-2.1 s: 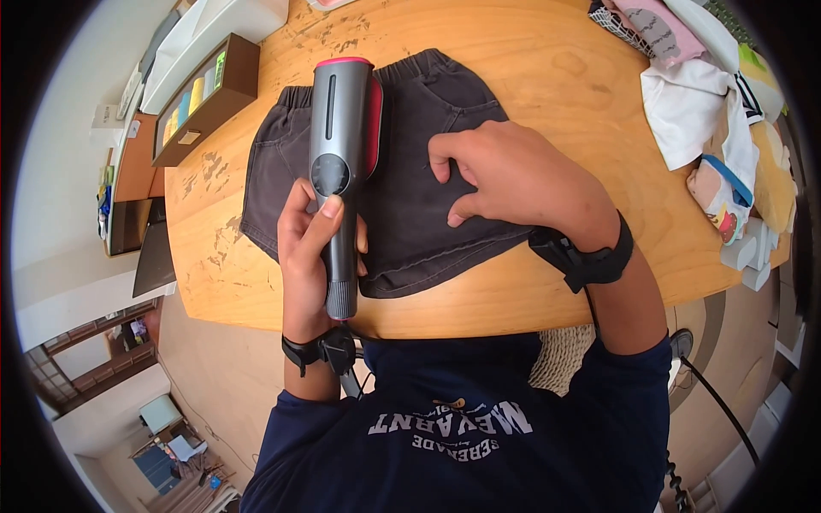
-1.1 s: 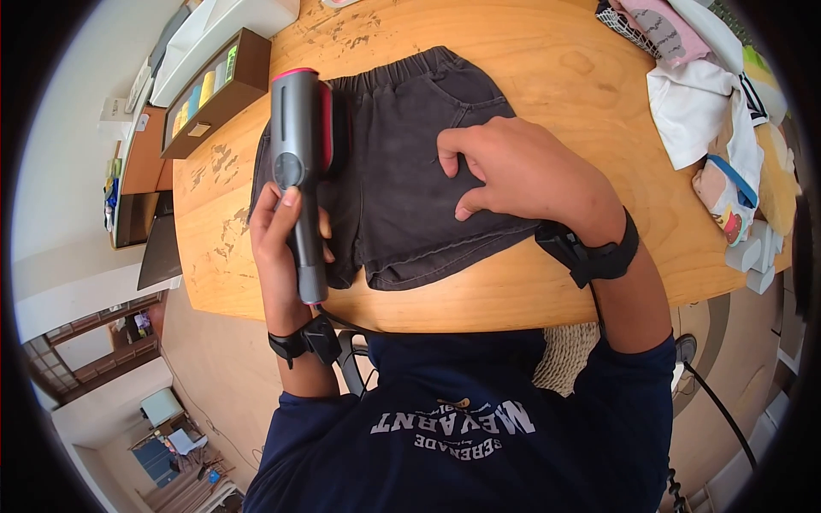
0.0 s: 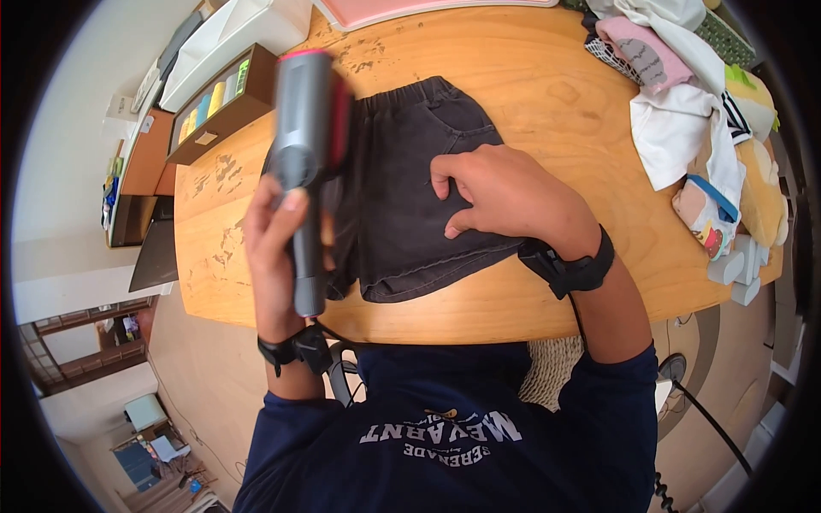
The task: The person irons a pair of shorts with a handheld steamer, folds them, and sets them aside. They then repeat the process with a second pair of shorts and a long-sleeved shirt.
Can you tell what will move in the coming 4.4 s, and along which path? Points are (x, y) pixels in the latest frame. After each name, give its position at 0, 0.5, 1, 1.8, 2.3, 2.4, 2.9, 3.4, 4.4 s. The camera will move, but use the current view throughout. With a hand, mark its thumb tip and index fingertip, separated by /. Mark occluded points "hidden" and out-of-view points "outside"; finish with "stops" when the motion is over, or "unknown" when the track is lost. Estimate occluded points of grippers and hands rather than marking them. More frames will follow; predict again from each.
grey and pink handheld steamer: (304, 156) (363, 141) (344, 147) (300, 150) (284, 160) (274, 169) (245, 211) (239, 239) (294, 279)
left hand: (296, 186)/(300, 196) (356, 161)/(352, 181) (336, 166)/(337, 187) (296, 164)/(306, 180) (279, 176)/(295, 185) (273, 182)/(288, 194) (244, 223)/(258, 232) (237, 255)/(250, 259) (287, 333)/(292, 305)

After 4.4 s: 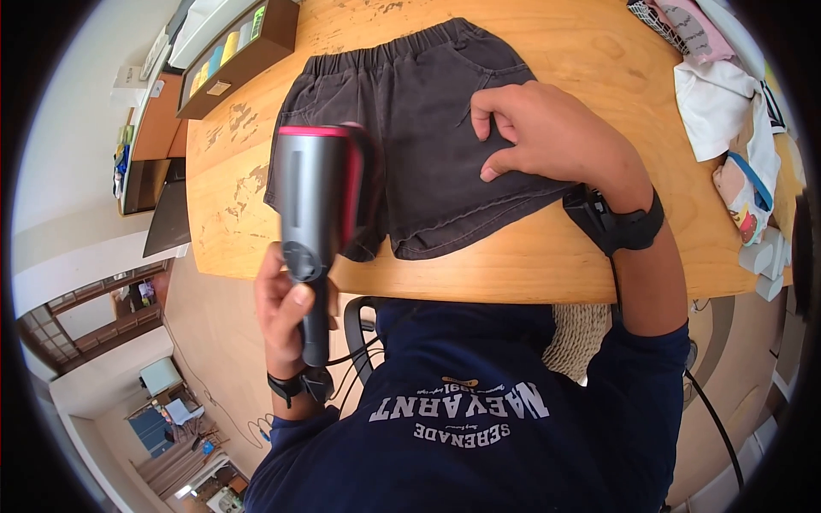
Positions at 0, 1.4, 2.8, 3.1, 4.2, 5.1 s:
grey and pink handheld steamer: (312, 224) (469, 96) (601, 118) (601, 118) (615, 77) outside
dark grey shorts: (404, 141) (404, 141) (399, 148) (375, 134) (414, 74) (409, 79)
left hand: (302, 285)/(309, 255) (485, 187)/(435, 166) (309, 104)/(297, 86) (268, 83)/(246, 61) (350, 66)/(331, 46) (348, 91)/(336, 71)
right hand: (494, 171)/(497, 133) (483, 17)/(486, 15) (515, 39)/outside (403, 37)/outside (592, 122)/(644, 98) outside/(422, 29)

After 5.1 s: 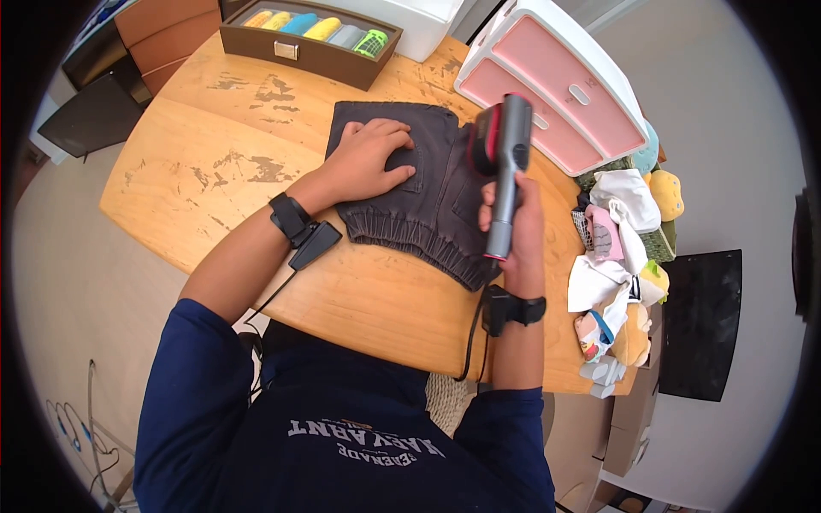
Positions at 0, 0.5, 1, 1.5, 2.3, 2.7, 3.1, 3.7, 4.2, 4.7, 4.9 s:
grey and pink handheld steamer: (505, 160) (481, 159) (485, 164) (491, 172) (488, 177) (484, 176) (495, 177) (505, 177) (523, 180) (531, 182) (530, 173)
dark grey shorts: (430, 186) (430, 186) (430, 186) (430, 186) (430, 201) (420, 194) (418, 185) (406, 176) stops
left hand: (407, 172)/(407, 148) (405, 170)/(411, 146) (405, 171)/(409, 146) (405, 175)/(410, 151) (382, 130)/(369, 113) (370, 119)/(355, 115) (365, 112)/(352, 113) (351, 98)/(337, 102) stops
right hand: (524, 172)/(498, 187) (491, 167)/(477, 173) (493, 171)/(481, 181) (498, 178)/(486, 190) (494, 184)/(483, 191) (491, 182)/(482, 191) (501, 183)/(491, 192) (511, 183)/(502, 191) (529, 183)/(519, 193) stops

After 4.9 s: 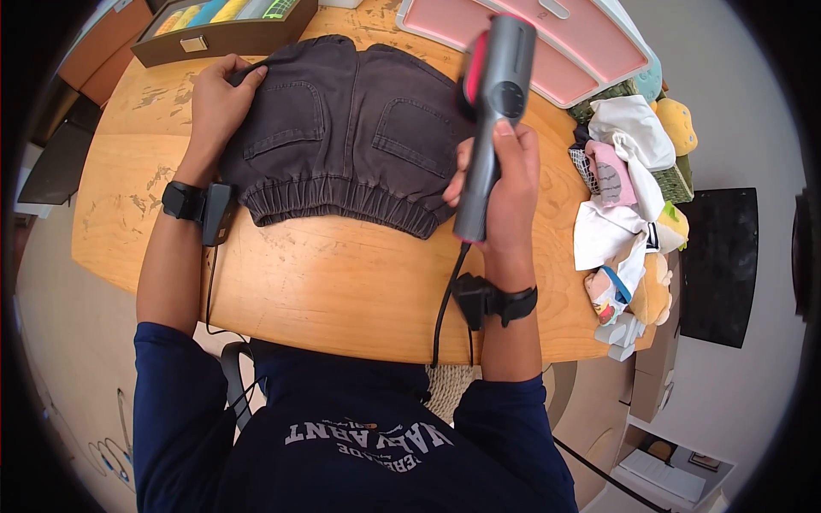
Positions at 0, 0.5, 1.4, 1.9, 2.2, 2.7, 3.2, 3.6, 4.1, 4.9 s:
grey and pink handheld steamer: (496, 108) (382, 136) (385, 136) (418, 147) (441, 156) (487, 181) (512, 213) (323, 191) (350, 193) (390, 205)
dark grey shorts: (351, 133) (344, 141) (346, 140) (350, 133) (357, 132) (359, 133) (362, 136) (374, 134) (326, 137) (362, 139)
right hand: (504, 120)/(490, 135) (388, 151)/(389, 162) (393, 151)/(389, 163) (429, 162)/(423, 173) (453, 174)/(446, 183) (499, 203)/(485, 212) (521, 244)/(508, 244) (335, 226)/(341, 222) (352, 226)/(353, 223) (390, 241)/(394, 234)

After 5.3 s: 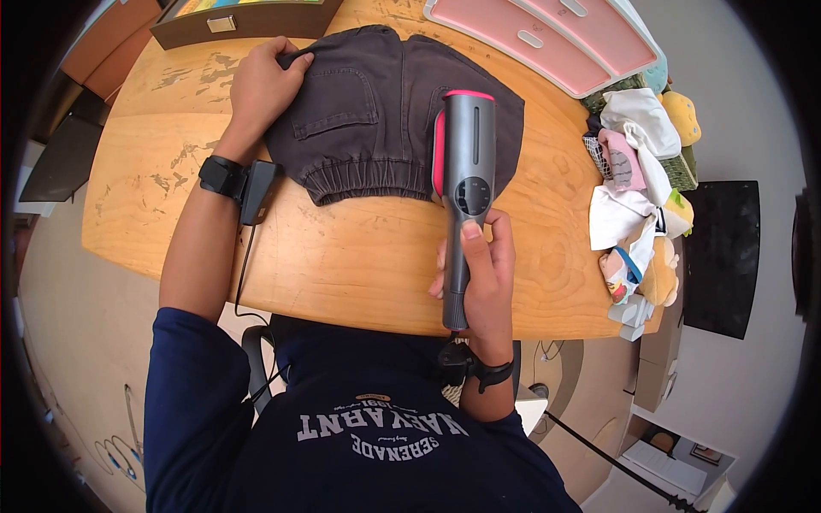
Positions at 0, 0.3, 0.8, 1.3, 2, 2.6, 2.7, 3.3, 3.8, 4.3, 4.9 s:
grey and pink handheld steamer: (467, 192) (483, 199) (487, 202) (518, 207) (519, 197) (356, 163) (357, 167) (407, 168) (462, 200) (472, 198) (487, 166)
dark grey shorts: (400, 121) (400, 120) (397, 121) (398, 121) (405, 116) (405, 116) (405, 116) (462, 159) (469, 169) stops
left hand: (307, 56)/(294, 59) (308, 55)/(294, 57) (307, 55)/(290, 59) (307, 55)/(292, 58) (337, 51)/(312, 37) (360, 195)/(369, 197) (364, 207)/(367, 199) (413, 210)/(401, 202) (457, 233)/(443, 224) (474, 219)/(456, 231) (487, 173)/(469, 196)
right hand: (470, 221)/(465, 217) (486, 225)/(478, 223) (484, 233)/(483, 226) (528, 231)/(510, 229) (527, 223)/(505, 224) (373, 257)/(376, 213) (416, 219)/(428, 185) (476, 243)/(489, 241) (479, 216)/(502, 151) (479, 215)/(505, 164) (478, 218)/(511, 155)

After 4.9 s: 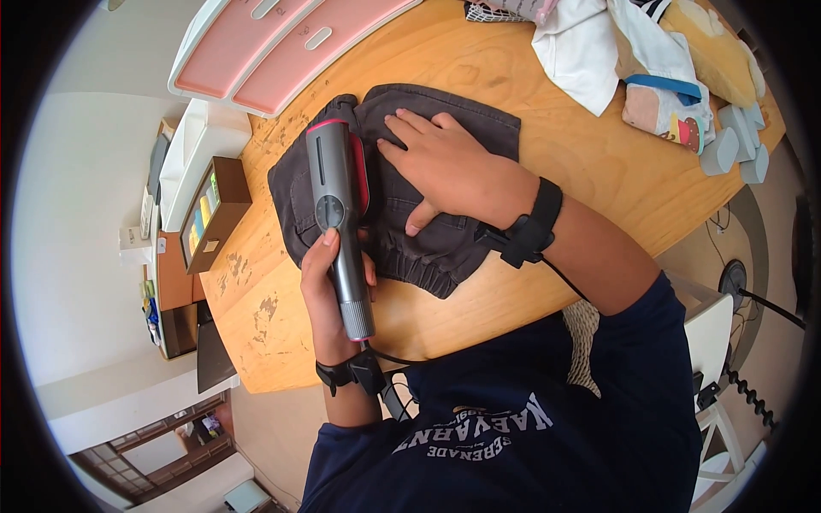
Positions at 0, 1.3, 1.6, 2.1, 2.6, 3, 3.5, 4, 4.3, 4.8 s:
grey and pink handheld steamer: (337, 210) (319, 132) (314, 139) (325, 234) (308, 197) (297, 168) (305, 188) (305, 168) (284, 183) (265, 192)
left hand: (324, 229)/(363, 234) (310, 135)/(343, 148) (302, 145)/(340, 154) (308, 252)/(347, 257) (295, 210)/(334, 215) (287, 174)/(322, 183) (291, 195)/(329, 202) (292, 173)/(325, 188) (274, 186)/(306, 197) (256, 197)/(288, 204)

